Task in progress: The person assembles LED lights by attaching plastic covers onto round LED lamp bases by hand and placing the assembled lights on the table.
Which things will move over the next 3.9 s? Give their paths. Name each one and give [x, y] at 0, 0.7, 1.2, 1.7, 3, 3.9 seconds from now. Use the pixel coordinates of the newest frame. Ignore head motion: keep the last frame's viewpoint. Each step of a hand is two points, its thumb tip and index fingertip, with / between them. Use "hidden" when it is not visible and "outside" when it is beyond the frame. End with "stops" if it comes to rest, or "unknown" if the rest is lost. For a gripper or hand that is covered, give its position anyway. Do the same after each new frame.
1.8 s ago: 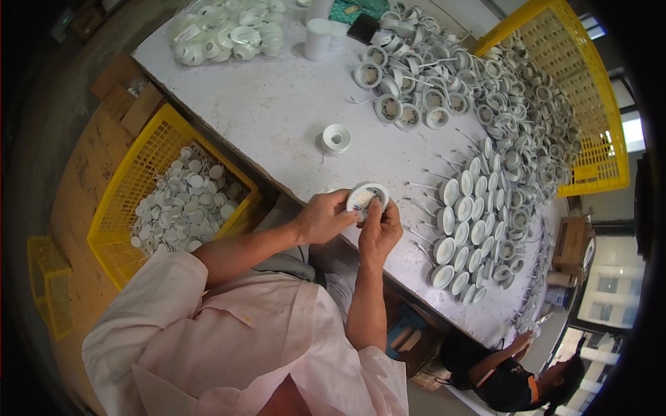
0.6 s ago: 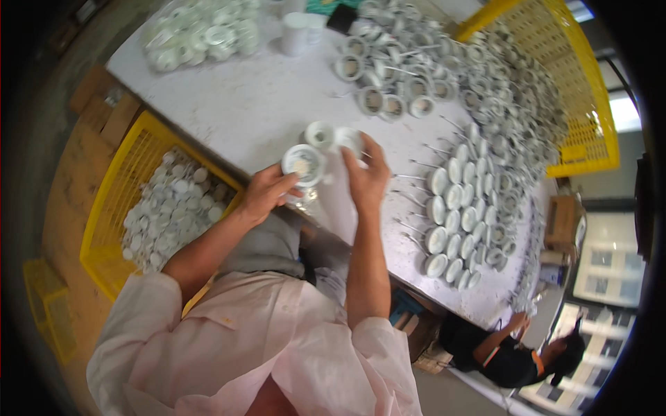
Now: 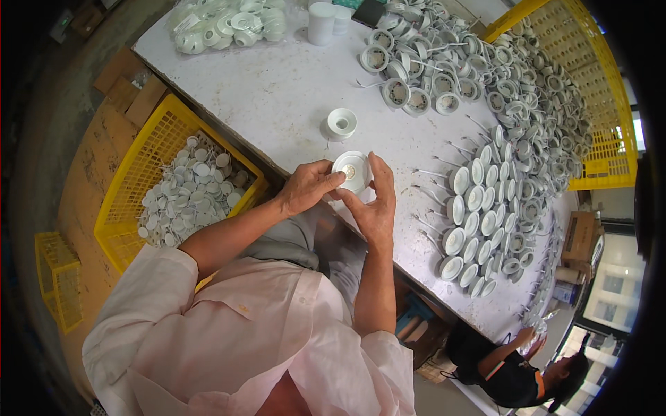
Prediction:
round white LED lamp base with wire: [351, 172] [351, 182] [389, 206] [439, 225] stops
white plastic cone cover: [353, 172] [351, 183] [389, 206] [439, 225] stops
left hand: [344, 176]/[344, 179] [340, 184]/[340, 181] [373, 205]/[374, 201] [431, 218]/[420, 213] [424, 237]/[429, 214] [389, 216]/[398, 203]
right hand: [343, 191]/[370, 157] [362, 183]/[365, 180] [395, 209]/[399, 206] [422, 262]/[429, 257] [414, 257]/[422, 252] [452, 159]/[468, 152]

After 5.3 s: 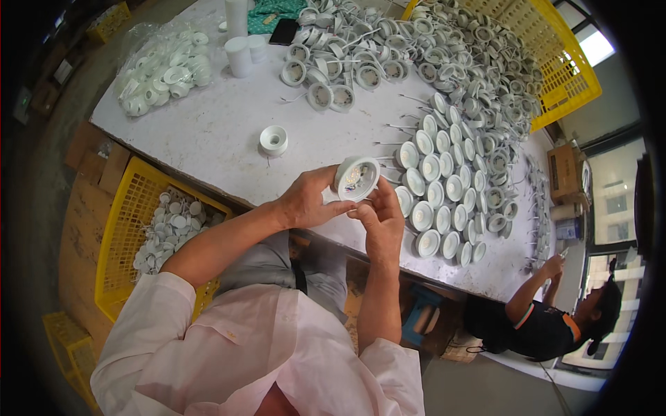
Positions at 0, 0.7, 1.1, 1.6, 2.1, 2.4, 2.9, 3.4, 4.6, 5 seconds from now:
round white LED lamp base with wire: [357, 179] [334, 184] [250, 185] [248, 175] [253, 166] [268, 170] [280, 178] [296, 187] [405, 227] [405, 218]
white plastic cone cover: [274, 138] [274, 138] [274, 138] [274, 135] [269, 153] [269, 170] [279, 178] [296, 187] [405, 227] [405, 218]
left hand: [350, 208]/[353, 174] [325, 202]/[328, 191] [251, 200]/[255, 188] [247, 187]/[255, 180] [254, 176]/[263, 172] [264, 177]/[275, 180] [274, 186]/[278, 183] [286, 196]/[290, 191] [394, 226]/[385, 223] [381, 226]/[378, 220]
right hand: [357, 204]/[371, 175] [345, 185]/[350, 184] [287, 155]/[299, 133] [274, 149]/[286, 124] [275, 168]/[286, 140] [274, 189]/[281, 153] [294, 180]/[297, 167] [307, 188]/[310, 185] [393, 245]/[399, 242] [395, 248]/[399, 250]

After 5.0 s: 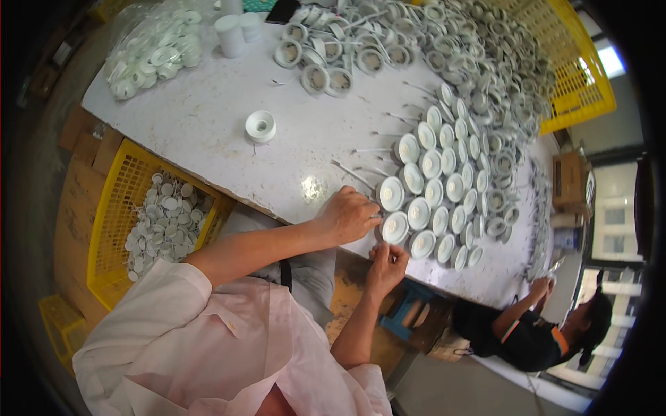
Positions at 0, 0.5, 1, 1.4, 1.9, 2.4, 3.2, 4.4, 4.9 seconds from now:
round white LED lamp base with wire: hidden hidden [414, 61] [447, 63] [344, 180] [329, 209] [234, 161] [259, 171] [253, 167]
white plastic cone cover: [260, 125] [260, 125] [260, 125] [260, 125] [260, 125] [260, 125] [262, 123] [302, 173] [268, 174]
left hand: [374, 223]/[370, 216] [322, 193]/[323, 188] [321, 198]/[322, 192] [319, 191]/[324, 178] [335, 210]/[334, 165] [311, 221]/[312, 212] [230, 177]/[238, 171] [265, 176]/[265, 168] [248, 165]/[257, 168]
right hand: [387, 247]/[391, 248] [407, 99]/[412, 97] [419, 62]/[420, 63] [455, 64]/[454, 62] [361, 176]/[359, 158] [347, 200]/[346, 181] [263, 137]/[274, 107] [300, 192]/[315, 163] [270, 192]/[285, 157]

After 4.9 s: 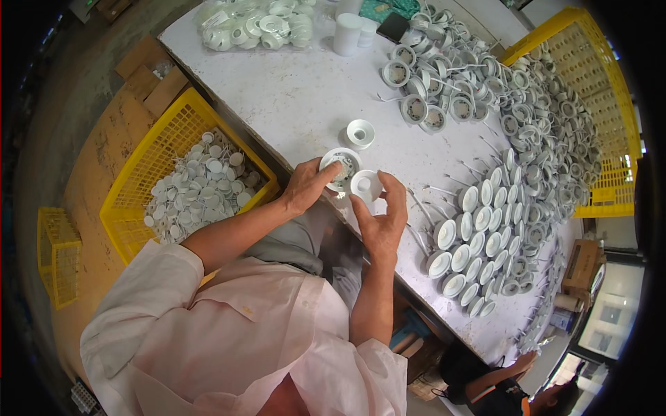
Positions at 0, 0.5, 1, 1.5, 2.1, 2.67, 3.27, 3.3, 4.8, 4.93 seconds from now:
round white LED lamp base with wire: [340, 170] [340, 174] [348, 181] [353, 183] [372, 184] [455, 170] [493, 163] [493, 161] [497, 156] [497, 156]
white plastic cone cover: [365, 185] [341, 174] [348, 181] [353, 183] [373, 184] [459, 168] [494, 162] [494, 161] [498, 156] [498, 156]
round white LED lamp base with wire: [480, 110] [480, 110] [480, 110] [480, 110] [480, 110] [480, 110] [480, 110] [480, 110] [414, 244] [401, 241]
left hand: [339, 166]/[341, 171] [334, 177]/[337, 175] [338, 184]/[338, 182] [344, 182]/[344, 182] [360, 192]/[365, 187] [410, 180]/[411, 174] [410, 185]/[417, 176] [410, 185]/[418, 176] [387, 248]/[399, 241] [380, 238]/[393, 235]
right hand: [353, 199]/[380, 174] [345, 189]/[366, 163] [356, 182]/[360, 176] [363, 183]/[369, 180] [370, 201]/[396, 170] [450, 179]/[466, 153] [489, 166]/[497, 150] [489, 166]/[497, 150] [420, 253]/[435, 237] [413, 247]/[429, 233]

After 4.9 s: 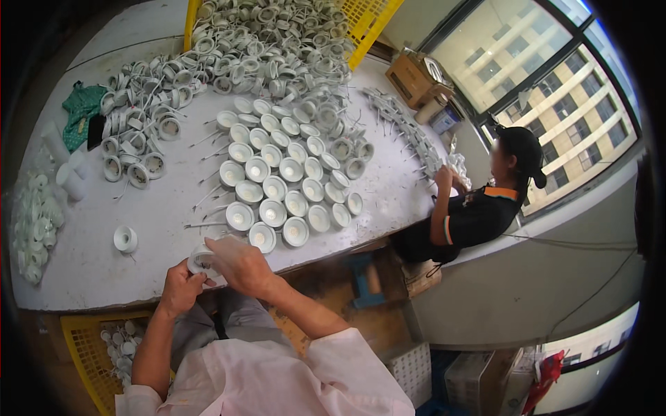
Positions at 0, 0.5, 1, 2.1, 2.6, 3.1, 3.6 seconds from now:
round white LED lamp base with wire: [206, 265] [214, 238] [200, 241] [133, 267] [140, 265] [149, 265] [154, 261]
white plastic cone cover: [124, 238] [124, 238] [124, 238] [131, 228] [139, 264] [147, 266] [152, 262]
left hand: [204, 276]/[210, 263] [210, 252]/[213, 248] [197, 258]/[198, 251] [136, 280]/[142, 272] [143, 277]/[150, 271] [149, 277]/[152, 272] [152, 272]/[156, 268]
right hand: [217, 258]/[212, 239] [228, 230]/[223, 217] [204, 238]/[202, 229] [138, 235]/[136, 211] [151, 278]/[136, 241] [155, 257]/[151, 247] [157, 254]/[158, 248]

